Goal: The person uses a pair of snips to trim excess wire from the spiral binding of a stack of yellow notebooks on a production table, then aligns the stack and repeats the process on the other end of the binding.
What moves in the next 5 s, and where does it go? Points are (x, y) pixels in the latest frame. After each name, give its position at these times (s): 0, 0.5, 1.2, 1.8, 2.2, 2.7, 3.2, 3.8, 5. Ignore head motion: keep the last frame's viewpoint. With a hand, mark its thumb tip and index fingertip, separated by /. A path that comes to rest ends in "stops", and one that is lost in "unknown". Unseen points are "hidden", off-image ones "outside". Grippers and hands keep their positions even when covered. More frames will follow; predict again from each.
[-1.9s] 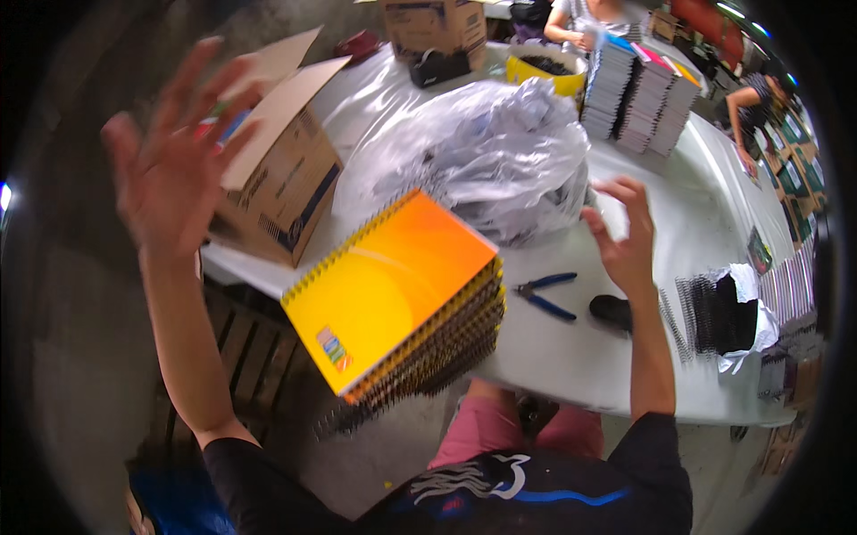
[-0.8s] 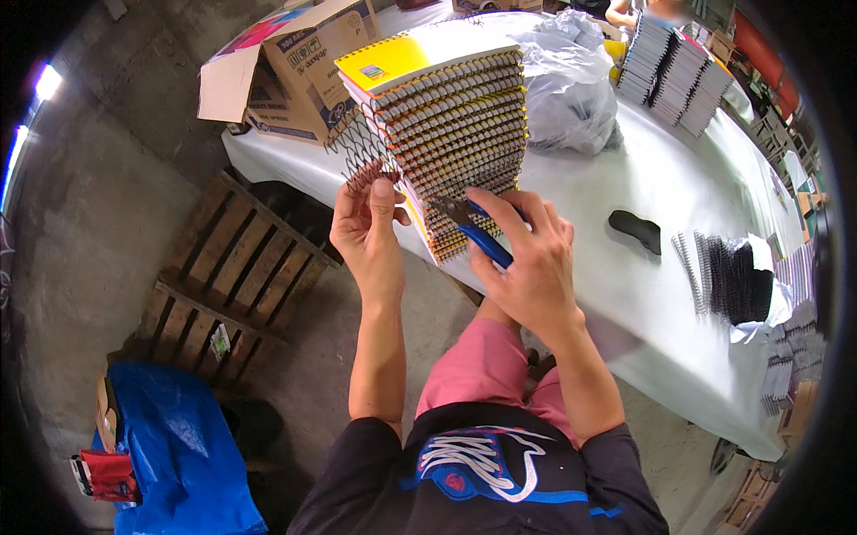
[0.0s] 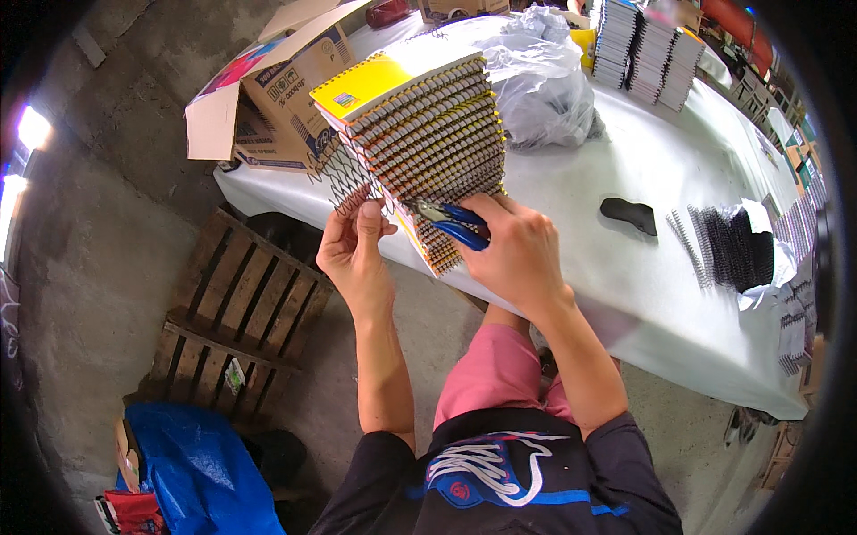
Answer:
blue-handled snips: (451, 221) (429, 209) (441, 202) (438, 204) (423, 193) (432, 196) (427, 182) (442, 180) (423, 160)
bunch of black wire offcuts: (355, 205) (357, 204) (355, 221) (345, 205) (346, 203) (354, 216) (352, 226) (335, 195) (331, 197)
left hand: (367, 205)/(364, 189) (372, 205)/(370, 188) (330, 221)/(347, 201) (352, 194)/(359, 186) (354, 191)/(356, 180) (333, 198)/(349, 194) (319, 183)/(339, 161) (349, 172)/(349, 159) (271, 174)/(325, 162)
right hand: (452, 238)/(466, 209) (438, 227)/(448, 191) (444, 222)/(453, 176) (444, 226)/(455, 197) (435, 211)/(448, 176) (441, 214)/(450, 171) (436, 201)/(447, 157) (443, 195)/(462, 154) (430, 180)/(445, 128)

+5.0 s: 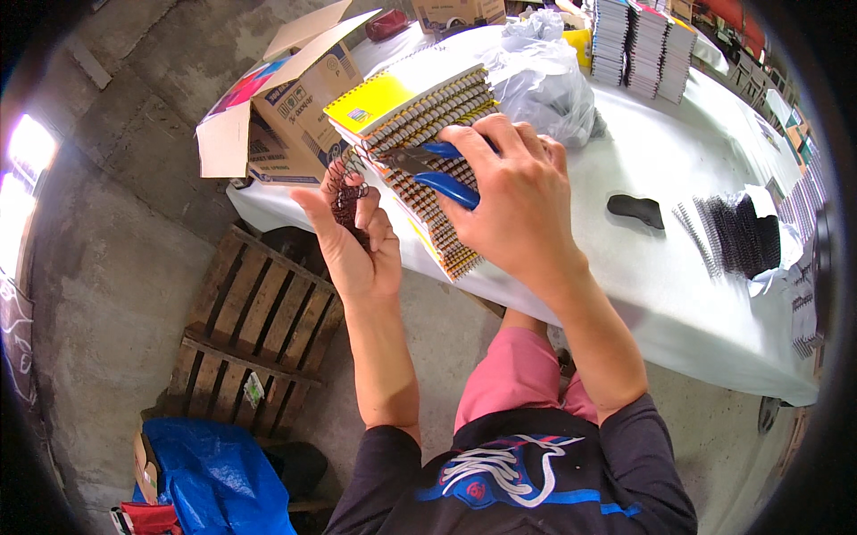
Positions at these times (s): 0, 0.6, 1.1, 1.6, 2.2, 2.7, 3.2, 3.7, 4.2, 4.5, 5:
blue-handled snips: (434, 170) (435, 171) (424, 164) (529, 191) (625, 301) (623, 303) (625, 301) (619, 294) (619, 291) (628, 285) (644, 261)
bunch of black wire offcuts: (349, 209) (339, 190) (338, 196) (336, 237) (516, 9) hidden hidden hidden hidden hidden hidden
translucent plastic bag: (538, 84) (538, 84) (538, 84) (538, 84) (538, 84) (509, 99) (521, 96) (510, 91) (495, 93) (528, 74) (528, 74)
left hand: (291, 189)/(342, 176) (342, 167)/(348, 158) (347, 169)/(344, 154) (305, 234)/(310, 210) outside (496, 64)/(478, 72) (551, 27)/outside (514, 75)/(486, 78) (491, 60)/(472, 66) (594, 11)/outside (432, 320)/(414, 259)
right hand: (441, 189)/(453, 139) (443, 190)/(460, 160) (427, 178)/(446, 141) (520, 200)/(531, 168) (622, 315)/(636, 285) (623, 309)/(635, 289) (624, 312)/(639, 285) (622, 301)/(634, 283) (624, 296)/(634, 280) (630, 293)/(643, 273) (631, 287)/(650, 244)

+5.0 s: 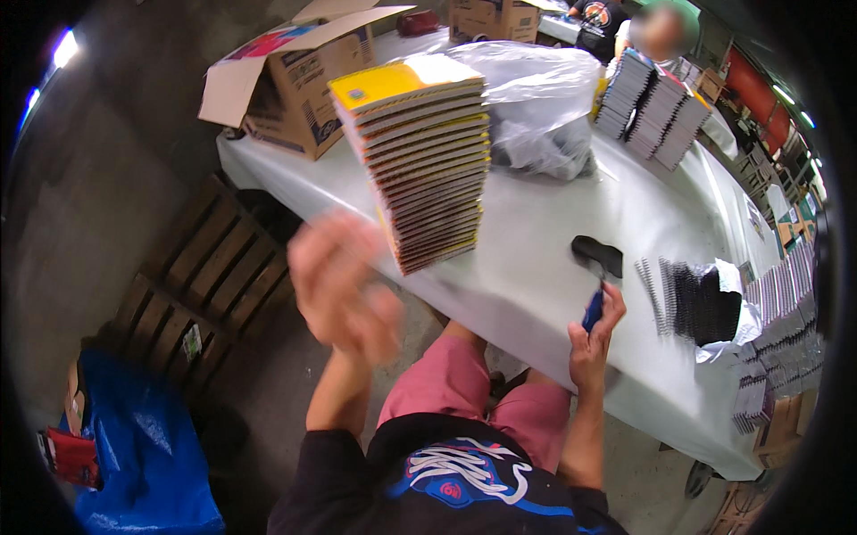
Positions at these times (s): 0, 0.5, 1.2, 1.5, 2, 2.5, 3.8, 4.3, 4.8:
blue-handled snips: (595, 300) (437, 174) (402, 169) (402, 180) (402, 181) (397, 188) (406, 198) (413, 205) (405, 206)
stack of yellow spiral notebooks: (420, 160) (421, 156) (422, 137) stops
left hand: (372, 290)/(370, 232) (355, 99)/(392, 87) (338, 98)/(380, 89) (337, 102)/(379, 91) (332, 99)/(375, 85) (329, 102)/(375, 89) (330, 96)/(373, 85) (333, 93)/(369, 78) (330, 92)/(370, 78)
right hand: (576, 321)/(604, 286) (428, 198)/(432, 142) (397, 190)/(405, 141) (427, 171)/(393, 171) (395, 207)/(405, 155) (404, 186)/(396, 171) (397, 218)/(410, 174) (406, 225)/(421, 181) (396, 227)/(406, 185)

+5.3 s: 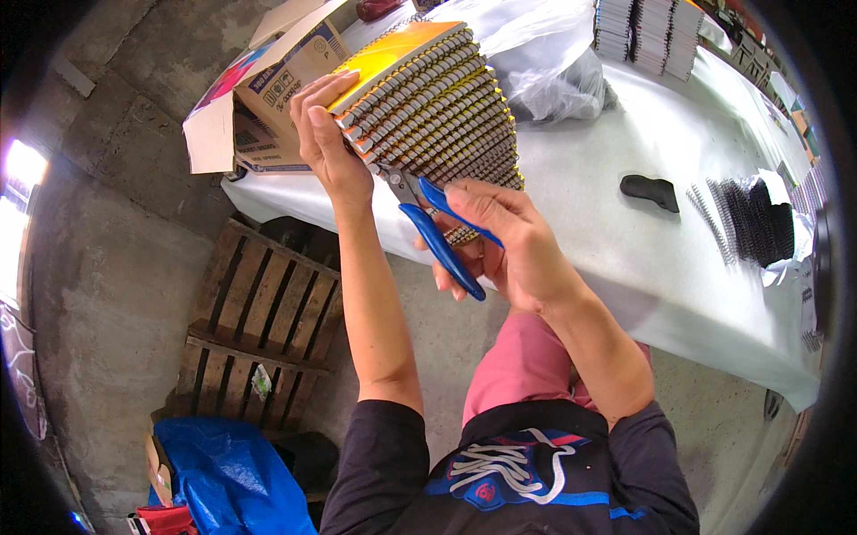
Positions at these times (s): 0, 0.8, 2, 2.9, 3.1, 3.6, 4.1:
blue-handled snips: (434, 223) (427, 212) (436, 221) (452, 224) (452, 228) (452, 232) (457, 235)
left hand: (311, 111)/(347, 76) (303, 109)/(345, 76) (301, 109)/(335, 75) (295, 111)/(346, 78) stops
right hand: (457, 189)/(427, 211) (426, 238)/(429, 194) (439, 236)/(435, 197) (452, 236)/(448, 207) (447, 254)/(454, 205) (446, 252)/(448, 217) (455, 255)/(463, 214)

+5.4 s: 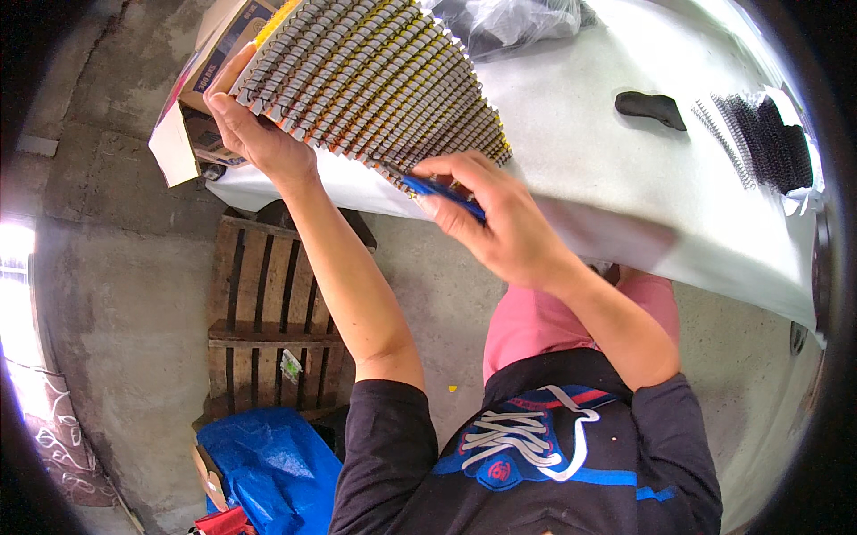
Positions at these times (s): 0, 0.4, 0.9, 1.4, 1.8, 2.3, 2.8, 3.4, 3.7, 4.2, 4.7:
blue-handled snips: (430, 189) (429, 191) (447, 199) (437, 203) (441, 201) (455, 206) (444, 195) (477, 196) (459, 180) (451, 157) (450, 166)
stack of yellow spiral notebooks: (374, 84) (377, 83) (382, 86) (381, 86) (380, 90) (380, 95) (379, 97) (385, 98) (385, 93) (380, 96) (376, 96)
left hand: (203, 107)/(244, 53) (199, 107)/(245, 54) (199, 105)/(243, 51) (199, 108)/(241, 51) (195, 109)/(241, 51) (199, 103)/(240, 50) (198, 104)/(237, 50) (198, 125)/(237, 44) (231, 116)/(244, 46) (238, 102)/(247, 50) (245, 102)/(249, 51)
right hand: (430, 201)/(424, 172) (429, 216)/(428, 175) (440, 224)/(438, 173) (439, 207)/(429, 189) (438, 224)/(434, 183) (447, 226)/(445, 184) (445, 222)/(437, 189) (479, 220)/(461, 165) (468, 207)/(433, 171) (459, 178)/(422, 166) (453, 184)/(422, 158)

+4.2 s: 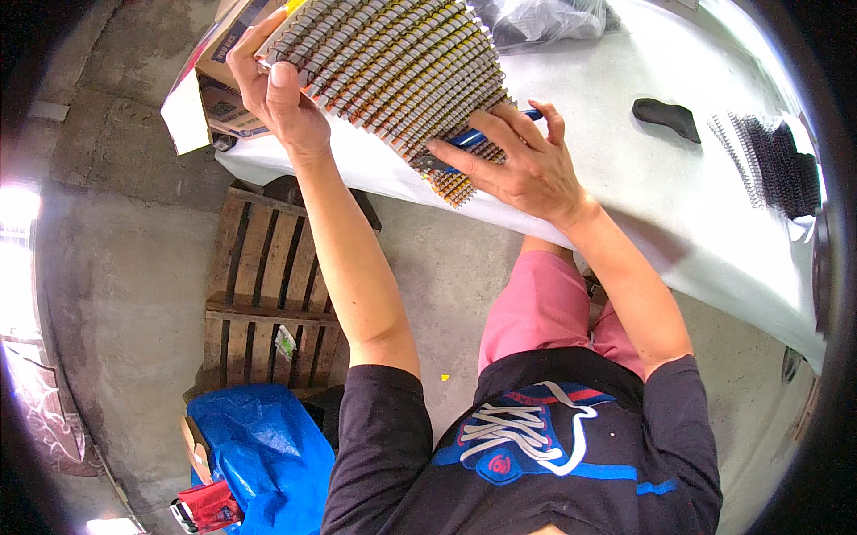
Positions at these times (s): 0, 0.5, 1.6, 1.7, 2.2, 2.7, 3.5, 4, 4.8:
blue-handled snips: (465, 144) (463, 152) (466, 197) (460, 204) (452, 209) (463, 185) (468, 183) (460, 189) (449, 192)
right hand: (471, 165)/(435, 150) (465, 171)/(437, 141) (476, 187)/(461, 177) (470, 191)/(458, 185) (467, 202)/(449, 188) (464, 206)/(455, 159) (467, 202)/(465, 158) (453, 203)/(454, 170) (440, 215)/(444, 191)

